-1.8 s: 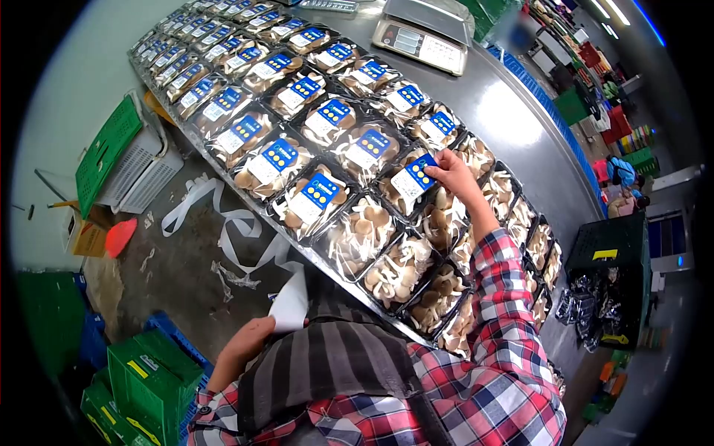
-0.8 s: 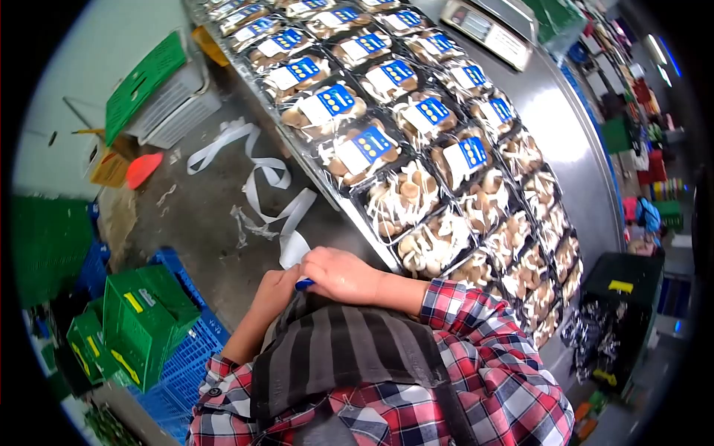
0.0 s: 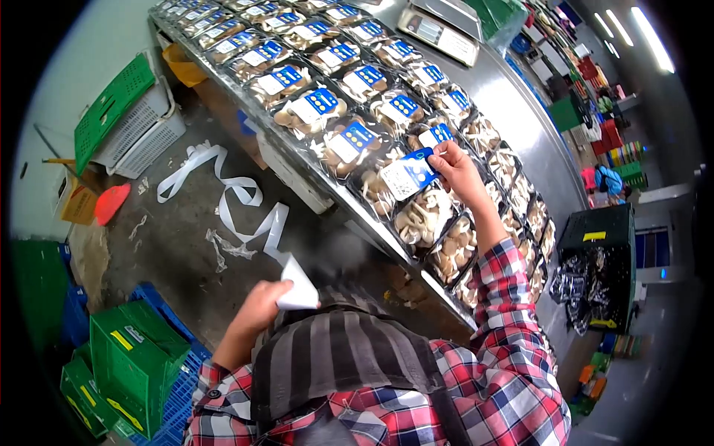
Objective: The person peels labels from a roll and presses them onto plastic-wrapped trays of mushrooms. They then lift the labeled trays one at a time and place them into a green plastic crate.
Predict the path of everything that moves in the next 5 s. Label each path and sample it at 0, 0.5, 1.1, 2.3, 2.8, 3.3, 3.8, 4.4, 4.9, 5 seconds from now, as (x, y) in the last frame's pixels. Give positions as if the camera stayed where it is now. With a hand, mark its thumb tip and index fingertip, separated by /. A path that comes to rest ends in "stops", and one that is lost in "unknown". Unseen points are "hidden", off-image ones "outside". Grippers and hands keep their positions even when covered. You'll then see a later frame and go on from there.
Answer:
long strip of labels on white backing: (297, 288) (297, 288) (66, 285) (355, 240) (357, 269) (300, 224) (165, 361) (169, 433) outside outside
blue and white label: (409, 174) (391, 179) (390, 177) (397, 177) stops
blue and white label: hidden hidden hidden (350, 266) (444, 211) (432, 215) stops
blue and white label: hidden hidden hidden hidden hidden (298, 238) (161, 358) (160, 442) hidden hidden
left hand: (288, 285)/(295, 289) (279, 300)/(282, 300) unknown
right hand: (427, 159)/(431, 160) (410, 168)/(418, 146) (414, 175)/(410, 155) (377, 267)/(373, 261) (457, 202)/(461, 202) (374, 240)/(371, 215) (243, 368)/(233, 368) (274, 422)/(258, 420) (260, 324)/(259, 321) (144, 266)/(145, 263)

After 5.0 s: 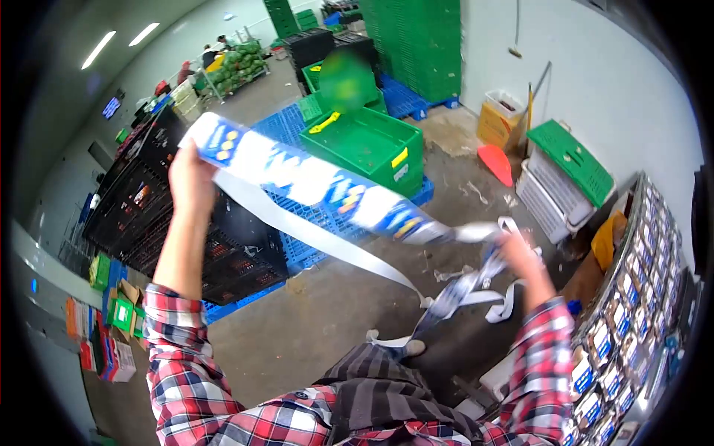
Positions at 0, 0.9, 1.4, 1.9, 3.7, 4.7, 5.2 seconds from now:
long strip of labels on white backing: (290, 176) (390, 239) (443, 364) (442, 429) (429, 423) (451, 433) outside
blue and white label: (229, 146) (391, 243) (433, 365) hidden outside stops
left hand: (191, 139)/(206, 132) (373, 209)/(389, 217) (450, 357)/(436, 356) (460, 402)/(452, 405) (411, 421)/(414, 413) (449, 419)/(447, 419) outside
right hand: (510, 242)/(508, 240) (477, 326)/(481, 320) (437, 394)/(444, 392) outside unknown

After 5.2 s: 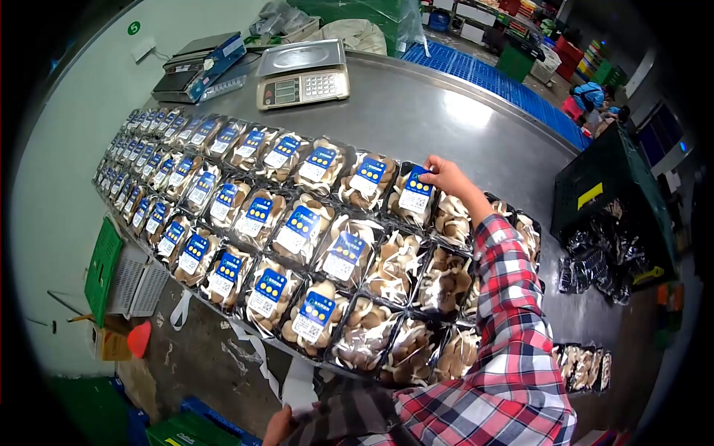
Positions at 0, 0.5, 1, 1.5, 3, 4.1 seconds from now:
long strip of labels on white backing: (299, 388) (299, 407) (302, 439) (321, 419) (320, 412) (326, 432)
blue and white label: hidden (309, 413) (313, 442) hidden (396, 261) (396, 261)
blue and white label: hidden hidden hidden hidden (335, 424) (369, 332)
left hand: (295, 405)/(305, 405) (289, 412)/(298, 418) (312, 436)/(307, 428) (308, 404)/(311, 404) (322, 409)/(329, 419) (317, 427)/(329, 431)
right hand: (421, 179)/(427, 172) (309, 391)/(299, 375) outside/(310, 443) (348, 433)/(344, 431) (344, 424)/(338, 421) (342, 437)/(334, 432)

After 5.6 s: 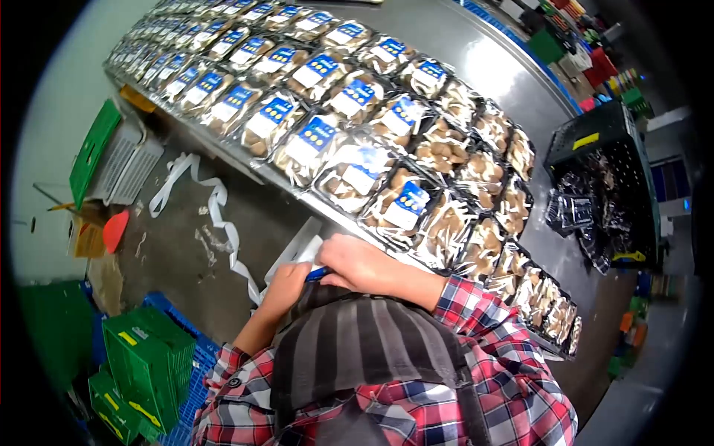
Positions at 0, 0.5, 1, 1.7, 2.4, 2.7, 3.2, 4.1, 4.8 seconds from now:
long strip of labels on white backing: (314, 262) (298, 243) (327, 261) (318, 249) (334, 256) (326, 271) (327, 300) (380, 298) (378, 284)
blue and white label: (318, 273) (414, 179) (445, 144) stops
blue and white label: hidden (306, 248) (312, 258) (324, 276) (468, 97) stops
blue and white label: hidden hidden hidden hidden hidden hidden (340, 320) (504, 123) (497, 126)
left hand: (306, 269)/(310, 277) (279, 240)/(292, 239) (323, 281)/(334, 283) (320, 264)/(325, 269) (330, 281)/(330, 273) (330, 309)/(333, 304) (333, 307)/(335, 314) (382, 323)/(375, 319) (369, 286)/(370, 302)
right hand: (333, 278)/(330, 270) (433, 175)/(436, 174) (447, 156)/(458, 140) (343, 273)/(337, 265) (478, 84)/(482, 84) (470, 96)/(482, 87) (353, 323)/(349, 315) (508, 118)/(512, 115) (408, 298)/(404, 289)

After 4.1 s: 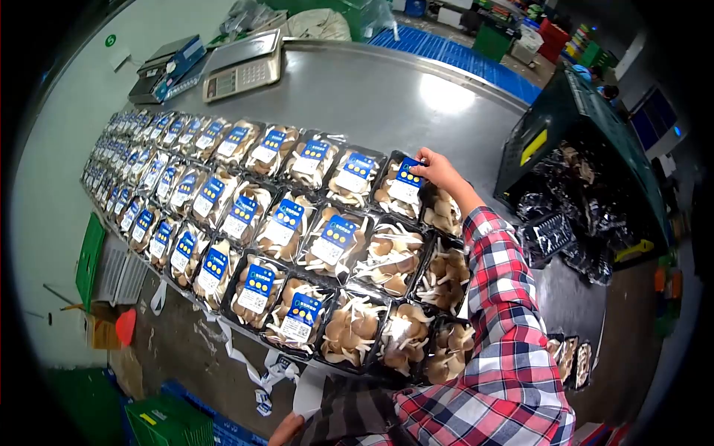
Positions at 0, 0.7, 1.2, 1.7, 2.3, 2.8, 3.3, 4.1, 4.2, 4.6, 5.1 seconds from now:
long strip of labels on white backing: (309, 392) (274, 392) (283, 399) (288, 404) (280, 394) (277, 411) (261, 414) (297, 411) (299, 403) (295, 410) (303, 401)
blue and white label: hidden (288, 398) (384, 258) (387, 247) (390, 254) stops
blue and white label: hidden hidden hidden (302, 408) (315, 392) (346, 332) stops
blue and white label: hidden hidden hidden hidden (293, 391) (285, 406) (277, 421) (411, 335) (405, 344) stops
left hand: (309, 415)/(310, 409) (272, 392)/(281, 403) (270, 396)/(281, 398) (284, 409)/(295, 410) (259, 392)/(270, 388) (282, 426)/(292, 423) (259, 407)/(269, 416) (299, 424)/(306, 416) (295, 410)/(302, 409) (290, 397)/(297, 401) (280, 391)/(291, 389)
right hand: (412, 170)/(418, 163) (297, 405)/(287, 399) (389, 264)/(393, 262) (354, 302)/(358, 282) (327, 397)/(320, 386) (341, 335)/(349, 315) (287, 436)/(281, 433) (416, 334)/(427, 311) (395, 352)/(405, 329) (320, 424)/(315, 419) (324, 413)/(319, 401)

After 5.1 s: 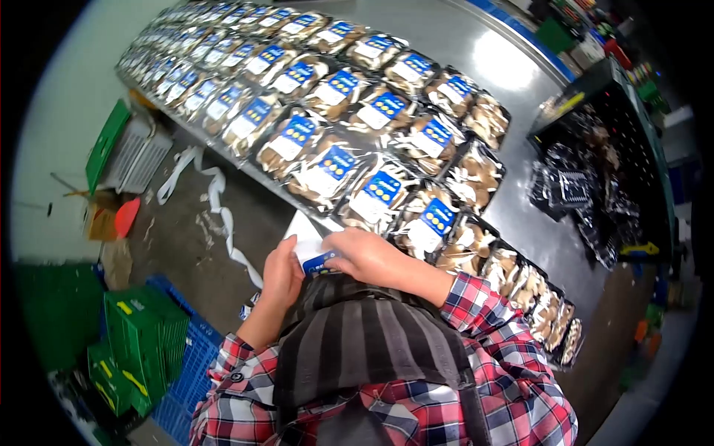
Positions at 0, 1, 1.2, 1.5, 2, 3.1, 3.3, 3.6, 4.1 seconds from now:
long strip of labels on white backing: (311, 251) (336, 271) (329, 268) (316, 276) (311, 245) (311, 246) (342, 263) (356, 279) (288, 351)
blue and white label: (319, 263) (497, 175) (481, 177) stops
blue and white label: hidden hidden hidden (323, 289) (317, 264) (426, 204) (506, 125) (487, 122) (488, 126)
left hand: (286, 240)/(300, 242) (326, 274)/(338, 276) (332, 293)/(342, 291) (311, 279)/(317, 285) (310, 250)/(310, 264) (291, 235)/(299, 237) (328, 266)/(331, 281) (354, 311)/(360, 304) (249, 349)/(258, 338)
right hand: (333, 264)/(333, 246) (509, 166)/(511, 166) (488, 173)/(494, 163) (444, 194)/(454, 174) (343, 276)/(338, 270) (454, 184)/(452, 180) (519, 112)/(520, 115) (496, 112)/(503, 104) (338, 377)/(314, 361)

